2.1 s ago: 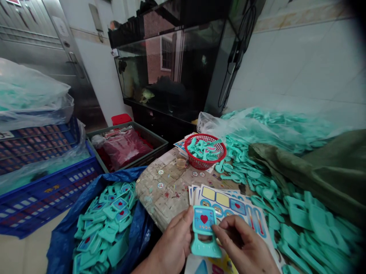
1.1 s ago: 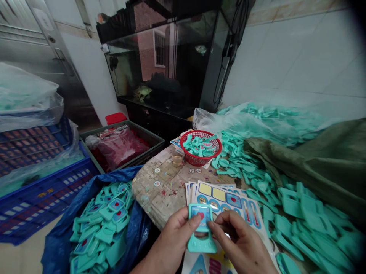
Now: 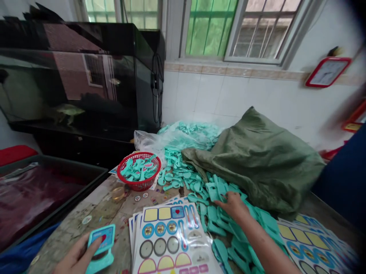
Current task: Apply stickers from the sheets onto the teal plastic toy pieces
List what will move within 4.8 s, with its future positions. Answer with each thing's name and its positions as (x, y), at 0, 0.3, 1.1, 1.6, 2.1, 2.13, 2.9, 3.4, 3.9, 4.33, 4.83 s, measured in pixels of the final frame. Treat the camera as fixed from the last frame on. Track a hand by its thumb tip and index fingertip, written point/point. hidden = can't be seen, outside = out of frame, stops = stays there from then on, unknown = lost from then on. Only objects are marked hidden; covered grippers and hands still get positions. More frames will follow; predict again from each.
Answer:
teal toy monitor: (115, 254) (104, 244) (103, 247) stops
teal toy monitor: hidden hidden (137, 245) (155, 241) (155, 242) (155, 242) (152, 246) (150, 251) (147, 256) (144, 261) outside
blue heart sticker: (115, 244) (105, 236) (103, 238) stops
blue heart sticker: (178, 212) (178, 212) (178, 212) (178, 212) (178, 212) (178, 212) (156, 231) (149, 241) (147, 243) (146, 247) (149, 261)
right hand: (218, 196)/(221, 196) (228, 194)/(231, 198) (180, 204)/(177, 210) (188, 212)/(187, 217) (185, 217)/(186, 222) (184, 218)/(186, 222) (162, 229)/(170, 236) (154, 243)/(163, 248) (152, 245)/(161, 248) (152, 249)/(160, 252) (152, 248)/(158, 240)

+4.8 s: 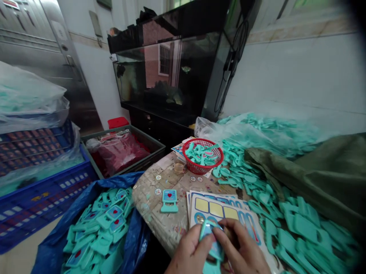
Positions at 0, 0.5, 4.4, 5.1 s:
teal toy monitor: (211, 247) (170, 194) (172, 186) (172, 186)
blue heart sticker: (210, 236) (172, 189) (170, 184) (170, 184)
left hand: (212, 235)/(215, 230) (173, 187)/(167, 180) unknown
right hand: (216, 229)/(218, 225) (287, 216)/(303, 233) unknown

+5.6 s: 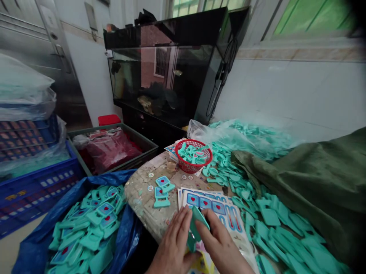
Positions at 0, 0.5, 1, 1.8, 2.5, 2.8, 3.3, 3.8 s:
teal toy monitor: (197, 227) (177, 214) (181, 214) (184, 216) (185, 218) (184, 217) (187, 223) (187, 228)
blue heart sticker: (193, 199) (193, 199) (193, 199) (193, 199) (199, 200) (203, 196) (188, 214) (188, 217)
left hand: (195, 250)/(192, 213) (176, 220)/(181, 208) (181, 210)/(184, 207) (184, 213)/(188, 212) (186, 213)/(188, 212) (184, 212)/(188, 211) (176, 211)/(184, 204) (177, 216)/(183, 207)
right hand: (195, 219)/(195, 221) (207, 198)/(202, 199) (205, 199)/(204, 202) (205, 203)/(204, 208) (206, 193)/(211, 203) (208, 200)/(211, 209) (196, 215)/(203, 223) (197, 218)/(204, 227)

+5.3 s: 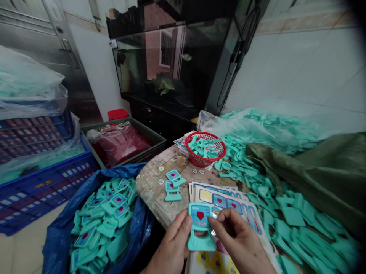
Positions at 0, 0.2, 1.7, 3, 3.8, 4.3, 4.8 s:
teal toy monitor: (200, 227) (201, 227) (171, 195) stops
blue heart sticker: (200, 215) (200, 215) (172, 189) stops
left hand: (189, 215)/(196, 206) (188, 216)/(194, 207) (169, 182)/(163, 175) (206, 215)/(209, 209) stops
right hand: (210, 216)/(218, 226) (210, 217)/(218, 226) (293, 212)/(299, 216) (233, 200)/(230, 201) (232, 205)/(232, 209) (233, 206)/(232, 209) (228, 202)/(234, 210)

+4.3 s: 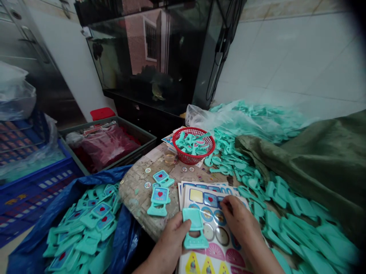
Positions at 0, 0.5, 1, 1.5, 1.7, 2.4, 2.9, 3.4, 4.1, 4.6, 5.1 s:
teal toy monitor: (194, 228) (194, 228) (195, 229) (191, 239) (192, 245) (190, 248) (187, 247) (176, 231) (153, 191) (150, 195) (150, 195)
blue heart sticker: (210, 199) (211, 198) (222, 189) (190, 226) (191, 230) (190, 232) (187, 237) (176, 222) (155, 188) (152, 189) (152, 189)
left hand: (195, 220)/(197, 216) (196, 220)/(198, 213) (197, 222)/(199, 218) (178, 216)/(195, 214) (178, 220)/(194, 222) (178, 224)/(192, 219) (189, 235)/(195, 224) (178, 217)/(178, 208) (158, 187)/(154, 178) (204, 224)/(202, 216) (205, 241)/(205, 239)
right hand: (223, 203)/(223, 207) (217, 200)/(224, 208) (228, 194)/(233, 205) (200, 232)/(209, 238) (197, 232)/(207, 238) (198, 235)/(207, 239) (202, 240)/(206, 243) (225, 213)/(224, 217) (262, 187)/(268, 190) (240, 208)/(246, 215) unknown

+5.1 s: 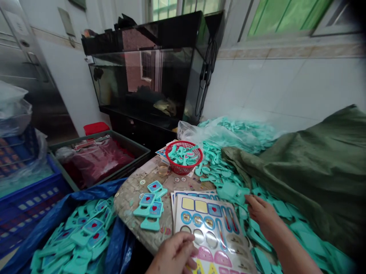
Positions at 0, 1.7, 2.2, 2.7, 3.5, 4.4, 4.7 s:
teal toy monitor: hidden (198, 237) (193, 232) (190, 243) (188, 243) (184, 242) (185, 240)
blue heart sticker: (214, 209) (213, 205) (203, 219) (192, 231) (189, 231) (184, 230) (184, 229)
left hand: (195, 240)/(196, 241) (198, 226)/(200, 218) (186, 213)/(197, 209) (178, 213)/(195, 210) (176, 214)/(194, 213) (186, 227)/(193, 218) (183, 224)/(191, 218)

